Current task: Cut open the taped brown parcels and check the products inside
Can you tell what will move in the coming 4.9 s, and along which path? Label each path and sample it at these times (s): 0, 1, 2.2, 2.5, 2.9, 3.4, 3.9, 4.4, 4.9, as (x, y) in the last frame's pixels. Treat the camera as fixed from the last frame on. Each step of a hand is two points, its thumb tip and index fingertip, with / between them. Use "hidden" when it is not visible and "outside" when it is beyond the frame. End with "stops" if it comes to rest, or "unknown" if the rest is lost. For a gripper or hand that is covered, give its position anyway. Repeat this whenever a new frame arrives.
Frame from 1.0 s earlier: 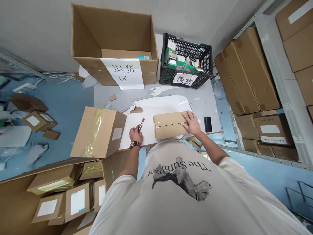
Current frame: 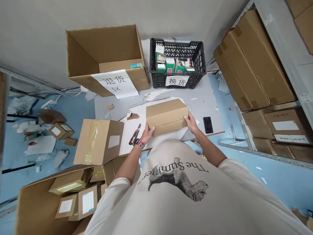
small taped brown cardboard parcel: (167, 117) (167, 124) (167, 125) (168, 128) (168, 127) stops
red and black utility knife: (135, 134) (135, 134) (135, 134) (135, 134) (137, 133) (141, 125) (164, 128) (161, 129) (162, 127)
left hand: (155, 127)/(152, 119) (146, 128)/(151, 132) (160, 139)/(157, 136) (147, 139)/(145, 131) (138, 139)/(134, 136) (146, 129)/(142, 127) (156, 137)/(151, 122) stops
right hand: (184, 116)/(184, 110) (183, 125)/(178, 123) (180, 133)/(180, 127) (187, 131)/(185, 126) (192, 128)/(191, 123) (164, 132)/(163, 126) (168, 131)/(164, 124) (163, 131)/(161, 128) (169, 128)/(164, 127)

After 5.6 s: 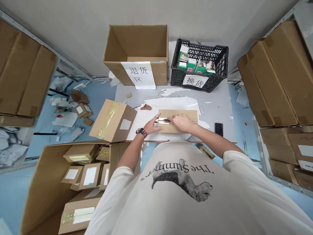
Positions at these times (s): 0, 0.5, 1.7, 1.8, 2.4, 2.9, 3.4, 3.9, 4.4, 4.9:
red and black utility knife: (168, 120) (170, 120) (176, 121) (177, 120) (191, 121) (202, 122) (208, 122) (215, 123) (208, 123) (208, 126)
left hand: (163, 128)/(160, 113) (163, 129)/(159, 113) (162, 128)/(158, 113) (162, 129)/(158, 113) (162, 129)/(158, 113) (161, 128)/(158, 113) (161, 128)/(159, 112) (161, 128)/(158, 112) (178, 130)/(181, 119) (188, 134)/(188, 123)
right hand: (172, 121)/(170, 120) (174, 122)/(172, 121) (180, 122)/(178, 120) (180, 122)/(178, 120) (196, 122)/(191, 122) (207, 122)/(202, 121) (213, 123)/(207, 121) (220, 124)/(214, 123) (210, 127)/(207, 122) (209, 130)/(206, 126)

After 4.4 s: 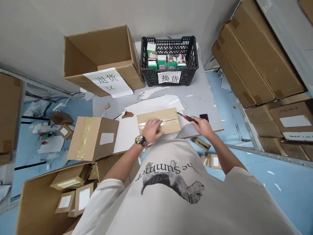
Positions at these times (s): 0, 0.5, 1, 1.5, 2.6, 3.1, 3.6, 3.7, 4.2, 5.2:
red and black utility knife: (189, 119) (190, 121) (189, 123) (188, 123) (189, 125) (188, 123) (188, 123) (186, 123) (187, 123) (188, 126)
left hand: (162, 132)/(162, 121) (174, 134)/(171, 122) (173, 129)/(170, 122) (173, 126)/(172, 122) (173, 125)/(171, 122) (173, 125)/(170, 122) (172, 125)/(171, 123) (173, 124)/(172, 122) (176, 123)/(174, 122) (175, 123)/(174, 122)
right hand: (192, 121)/(189, 117) (192, 125)/(190, 121) (192, 127)/(189, 123) (189, 126)/(187, 123) (191, 128)/(188, 125) (190, 126)/(188, 126) (189, 126)/(187, 124) (189, 126)/(186, 124) (189, 126)/(186, 124) (190, 129)/(187, 127)

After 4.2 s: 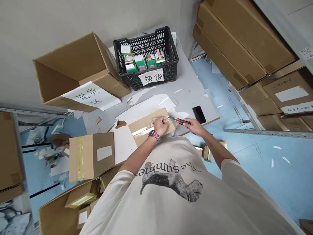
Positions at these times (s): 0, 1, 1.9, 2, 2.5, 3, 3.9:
red and black utility knife: (180, 121) (182, 123) (184, 123) (184, 124) (181, 121) (184, 116) (149, 124)
left hand: (169, 122)/(167, 122) (168, 124)/(167, 123) (170, 135)/(166, 124) (170, 135)/(166, 124) (171, 135)/(166, 124) (170, 135)/(167, 124) (152, 127)/(156, 127)
right hand: (182, 124)/(180, 122) (183, 127)/(181, 125) (189, 125)/(182, 120) (188, 125)/(181, 121) (186, 124)/(179, 120) (188, 121)/(182, 115) (154, 131)/(148, 121)

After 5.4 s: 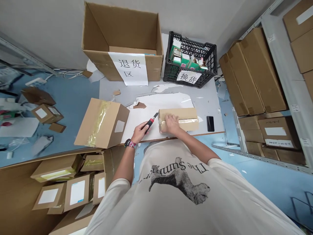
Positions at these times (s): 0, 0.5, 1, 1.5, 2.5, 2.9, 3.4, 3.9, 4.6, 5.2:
red and black utility knife: (150, 123) (151, 127) (150, 125) (153, 131) (149, 129) (153, 126) (149, 124) (143, 121) (147, 120) (146, 123)
left hand: (150, 125)/(150, 122) (151, 128)/(152, 126) (150, 127)/(152, 125) (153, 133)/(154, 131) (149, 132)/(149, 126) (151, 130)/(152, 123) (150, 128)/(150, 122) (144, 127)/(141, 121) (150, 121)/(149, 116) (173, 130)/(173, 121)
right hand: (161, 132)/(164, 120) (163, 130)/(165, 122) (165, 129)/(166, 122) (165, 129)/(166, 122) (169, 119)/(163, 112) (168, 119)/(161, 112) (169, 120)/(162, 112) (170, 121)/(165, 114) (183, 125)/(183, 118) (180, 128)/(181, 119)

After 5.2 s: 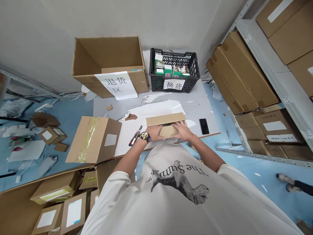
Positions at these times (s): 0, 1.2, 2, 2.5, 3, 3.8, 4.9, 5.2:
small taped brown cardboard parcel: (166, 127) (172, 127) (166, 124) (163, 123) (156, 122) (155, 116) (166, 119) (166, 119)
bubble-wrapped product packet with yellow label: hidden (168, 128) (168, 128) (161, 128) (161, 128) (161, 127) (169, 109) (170, 108)
left hand: (164, 138)/(164, 128) (160, 138)/(161, 134) (149, 136)/(151, 132) (150, 135)/(151, 131) (150, 135)/(152, 132) (149, 137)/(152, 132) (158, 124)/(156, 114) (163, 114)/(161, 112)
right hand: (171, 135)/(171, 125) (174, 134)/(173, 138) (182, 128)/(179, 123) (163, 133)/(162, 123) (160, 128)/(164, 127) (162, 136)/(160, 127) (173, 113)/(173, 109) (175, 108)/(172, 105)

